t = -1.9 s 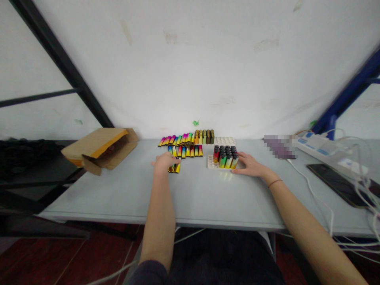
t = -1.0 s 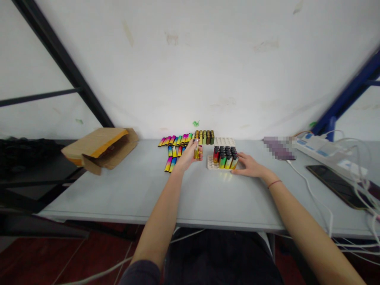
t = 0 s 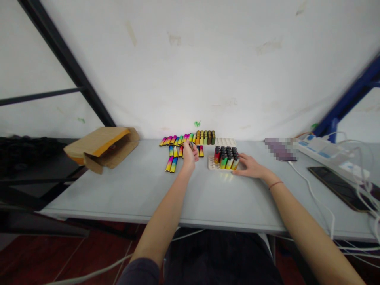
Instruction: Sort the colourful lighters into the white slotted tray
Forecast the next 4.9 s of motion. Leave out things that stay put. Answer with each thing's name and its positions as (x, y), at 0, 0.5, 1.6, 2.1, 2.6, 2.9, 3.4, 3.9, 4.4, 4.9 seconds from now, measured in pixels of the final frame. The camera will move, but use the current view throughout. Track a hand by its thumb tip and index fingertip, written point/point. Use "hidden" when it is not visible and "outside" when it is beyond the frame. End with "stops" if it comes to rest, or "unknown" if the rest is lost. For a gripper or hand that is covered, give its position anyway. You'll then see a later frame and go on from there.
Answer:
white and yellow lighter: (192, 150) hidden (216, 160) stops
blue and yellow lighter: (174, 165) (174, 165) (174, 165) (178, 166) (182, 168) (191, 165) (200, 150) stops

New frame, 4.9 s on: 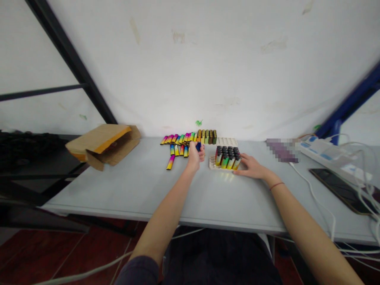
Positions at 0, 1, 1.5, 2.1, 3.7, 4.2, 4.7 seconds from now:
blue and yellow lighter: (198, 148) (218, 159) (219, 162) stops
magenta and yellow lighter: (171, 162) (171, 162) (171, 162) (170, 163) hidden (203, 150) (202, 147)
left hand: (196, 137)/(200, 148) (220, 162)/(220, 155) (220, 159)/(222, 157) (175, 163)/(171, 163) unknown

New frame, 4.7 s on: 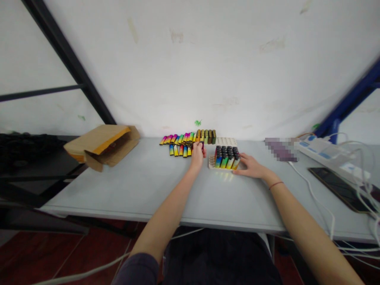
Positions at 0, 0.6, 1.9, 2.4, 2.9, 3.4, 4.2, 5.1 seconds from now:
magenta and yellow lighter: (201, 147) (211, 151) stops
magenta and yellow lighter: (202, 150) (202, 150) (202, 150) (201, 152) (202, 156) (201, 153) (204, 147) (194, 147)
left hand: (201, 140)/(204, 147) (210, 148)/(212, 146) (203, 153)/(203, 153) (203, 156)/(203, 156) (202, 157)/(201, 157) (201, 154)/(201, 153) (204, 139)/(208, 143) (190, 135)/(194, 149)

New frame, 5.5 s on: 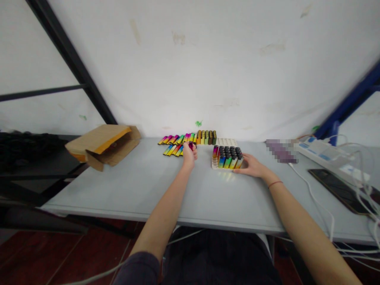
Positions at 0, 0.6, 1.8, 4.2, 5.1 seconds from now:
magenta and yellow lighter: (191, 148) (191, 148) (214, 152) (217, 153) (217, 153)
blue and yellow lighter: hidden hidden (192, 152) hidden (207, 147)
left hand: (187, 140)/(191, 149) (187, 140)/(191, 149) (216, 154)/(215, 149) unknown

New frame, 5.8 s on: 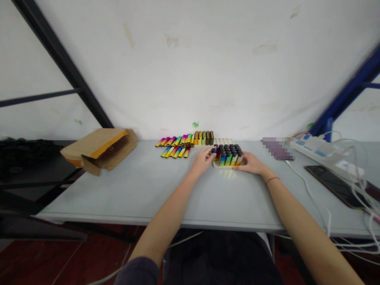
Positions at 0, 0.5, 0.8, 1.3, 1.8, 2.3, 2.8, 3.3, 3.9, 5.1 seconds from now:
red and yellow lighter: (186, 153) (186, 153) (186, 153) (196, 154) (196, 148) (196, 149) (189, 150) (194, 150) (203, 152) (217, 157)
left hand: (216, 154)/(217, 149) (217, 156)/(217, 149) (209, 151)/(211, 146) (198, 154)/(195, 155) (193, 144)/(198, 148) (192, 139)/(198, 150) (186, 144)/(190, 151) (189, 140)/(196, 152) (203, 144)/(203, 153) (218, 157)/(220, 154)

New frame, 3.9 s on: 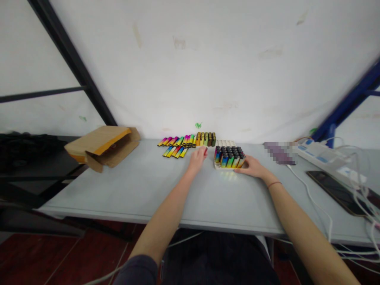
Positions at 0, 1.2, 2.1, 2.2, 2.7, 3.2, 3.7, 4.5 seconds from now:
red and yellow lighter: (205, 153) (218, 158) stops
white and yellow lighter: hidden hidden (199, 155) (199, 155) (202, 151) (198, 152) (198, 152) (200, 147)
left hand: (205, 145)/(204, 154) (219, 159)/(221, 155) (198, 158)/(199, 154) (198, 158)/(200, 154) (202, 144)/(199, 146) (195, 145)/(198, 154) (194, 145)/(199, 154) (204, 143)/(206, 148)

